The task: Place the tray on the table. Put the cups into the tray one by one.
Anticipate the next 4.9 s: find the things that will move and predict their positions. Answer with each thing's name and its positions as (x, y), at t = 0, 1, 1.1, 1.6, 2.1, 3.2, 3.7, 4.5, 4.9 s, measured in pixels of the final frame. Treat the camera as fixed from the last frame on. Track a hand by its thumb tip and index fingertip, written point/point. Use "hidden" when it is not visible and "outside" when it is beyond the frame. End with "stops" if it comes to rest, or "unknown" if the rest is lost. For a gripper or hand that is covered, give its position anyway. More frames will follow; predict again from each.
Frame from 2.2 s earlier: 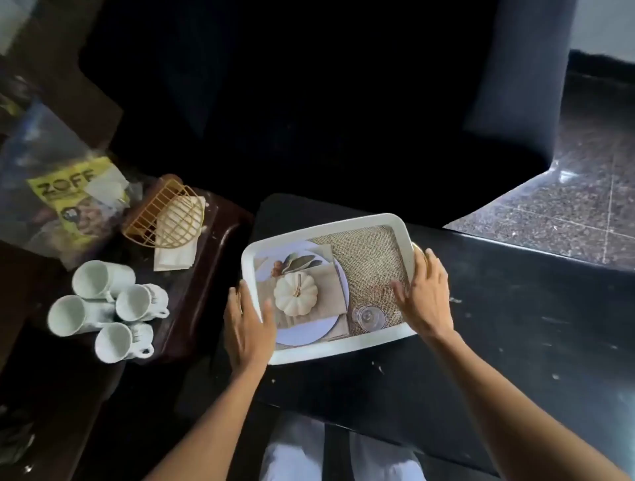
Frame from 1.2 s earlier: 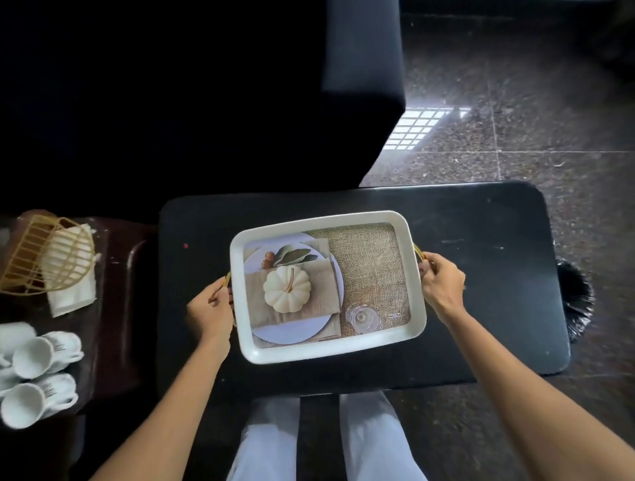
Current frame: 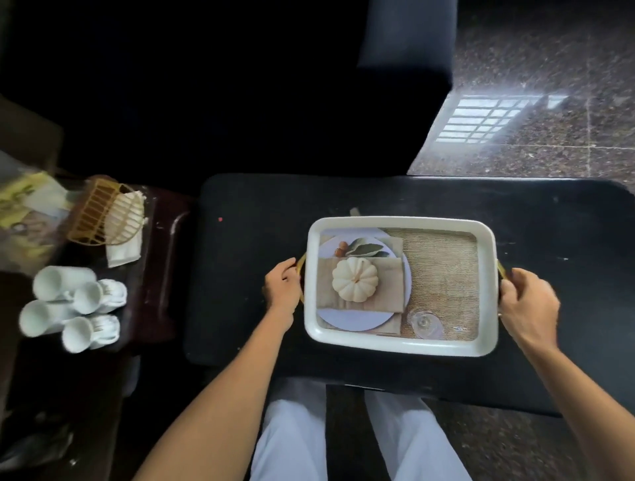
small white cup: (88, 333) (88, 333) (88, 333) (92, 333) (202, 330) (329, 321) (319, 323) stops
left hand: (292, 272)/(293, 258) (45, 362)/(47, 349) (51, 353)/(58, 340) (69, 342)/(70, 330) (176, 330)/(184, 315) (308, 318)/(312, 311) (274, 313)/(281, 307) (59, 331)/(60, 320) (72, 322)/(79, 311)
right hand: (510, 283)/(503, 287) (102, 348)/(105, 330) (95, 355)/(98, 336) (107, 344)/(101, 339) (221, 339)/(218, 335) (346, 333)/(347, 328) (344, 333)/(343, 309) (117, 317)/(120, 299) (112, 312)/(114, 298)

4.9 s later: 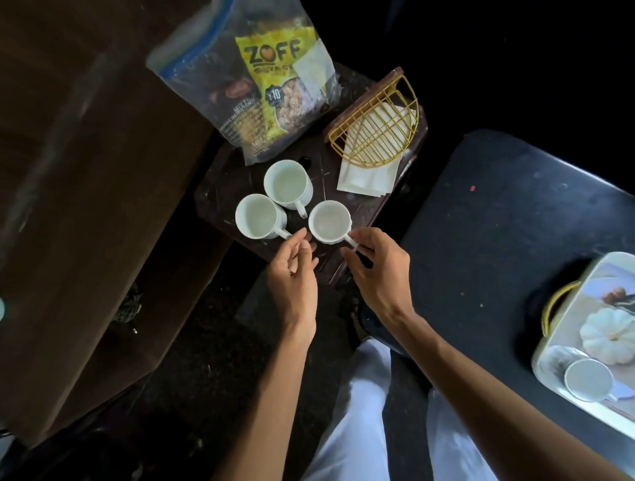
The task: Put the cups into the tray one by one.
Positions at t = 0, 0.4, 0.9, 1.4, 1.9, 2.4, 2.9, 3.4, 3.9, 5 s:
small white cup: (329, 221) (334, 221) (460, 275) outside outside (630, 397) outside (630, 398) stops
tall white mug: (260, 216) (260, 216) (260, 216) (260, 216) (260, 216) (260, 216) (260, 216) (260, 216) (260, 216) (313, 247)
left hand: (302, 243)/(302, 230) (303, 240)/(309, 225) (430, 262)/(438, 254) outside outside outside outside (505, 288)/(502, 263) (219, 220)/(225, 206) (282, 242)/(295, 235)
right hand: (342, 250)/(351, 235) (350, 242)/(353, 238) (485, 300)/(490, 294) outside outside outside outside (610, 348)/(617, 325) (356, 254)/(356, 237) (346, 265)/(342, 258)

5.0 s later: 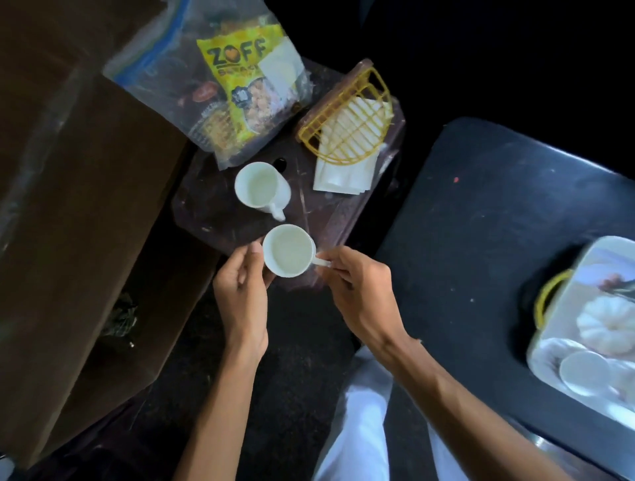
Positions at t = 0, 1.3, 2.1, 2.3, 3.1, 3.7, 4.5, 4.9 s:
tall white mug: (290, 250) (579, 316) (580, 323) stops
tall white mug: (262, 187) (262, 187) (262, 187) (262, 187) (262, 187) (266, 190) (517, 274) outside
left hand: (253, 247)/(267, 239) (586, 315)/(609, 322) (577, 303)/(583, 300) (518, 286)/(523, 279) (210, 187)/(218, 176) (225, 182)/(242, 177) (495, 268)/(509, 255) outside
right hand: (321, 267)/(316, 260) outside outside outside (291, 233)/(297, 212) (282, 219)/(284, 210) (560, 300)/(567, 284) outside

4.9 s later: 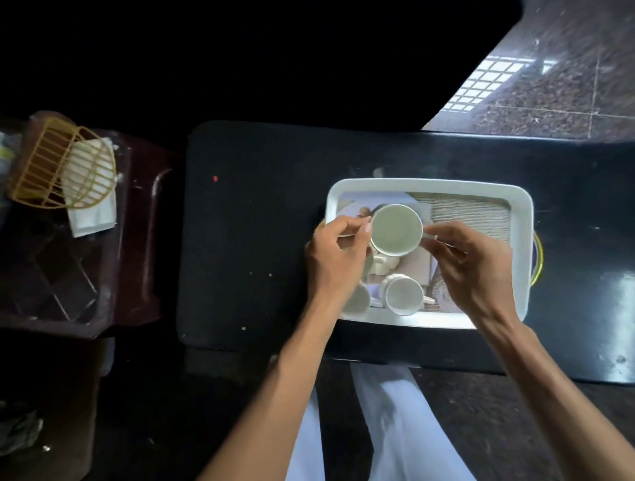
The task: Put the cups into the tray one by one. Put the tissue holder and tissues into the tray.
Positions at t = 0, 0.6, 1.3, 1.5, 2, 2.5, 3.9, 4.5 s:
tall white mug: (396, 230) (412, 246) (408, 251) stops
gold wire tissue holder with wooden base: (62, 163) (62, 163) (62, 163) (62, 163) (62, 163) (62, 163) (206, 234) (486, 259)
left hand: (363, 228)/(367, 230) (394, 235)/(397, 230) (386, 242)/(388, 249) (392, 234)/(390, 242) (200, 205)/(191, 184) (75, 191)/(33, 149) (179, 245)/(168, 217) (485, 238)/(505, 242)
right hand: (423, 242)/(425, 232) (439, 252)/(439, 242) (432, 261)/(432, 253) (436, 261)/(432, 249) (340, 219)/(345, 193) (121, 224)/(142, 169) (187, 241)/(187, 219) (566, 266)/(530, 252)

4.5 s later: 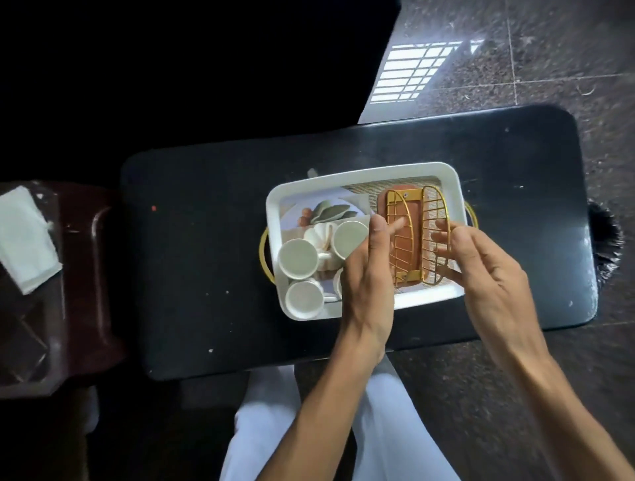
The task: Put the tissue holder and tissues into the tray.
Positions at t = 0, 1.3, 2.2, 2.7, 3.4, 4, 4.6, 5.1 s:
gold wire tissue holder with wooden base: (414, 235) (420, 249) stops
white paper tissues: (26, 239) (26, 239) (26, 239) (28, 235) (135, 238) (349, 226) (458, 236) (430, 248)
left hand: (382, 217)/(412, 216) (361, 222)/(385, 226) outside outside (100, 239)/(86, 209) (313, 196)/(316, 185) (449, 192)/(448, 190) (419, 210)/(430, 210)
right hand: (458, 228)/(432, 221) (499, 220)/(464, 217) (27, 242)/(48, 231) (47, 253)/(68, 234) (155, 252)/(154, 240) (373, 247)/(382, 224) (469, 269)/(475, 261) (435, 280)/(450, 266)

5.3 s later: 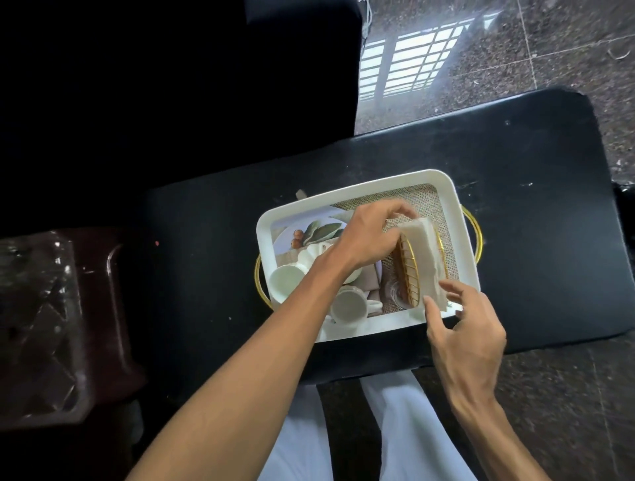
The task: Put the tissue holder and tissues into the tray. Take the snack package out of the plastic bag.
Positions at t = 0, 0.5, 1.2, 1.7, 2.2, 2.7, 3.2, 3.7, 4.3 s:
left hand: (393, 229)/(411, 217) (146, 295)/(150, 280) outside outside outside outside outside outside outside
right hand: (426, 300)/(443, 282) (220, 301)/(222, 270) outside outside outside outside unknown

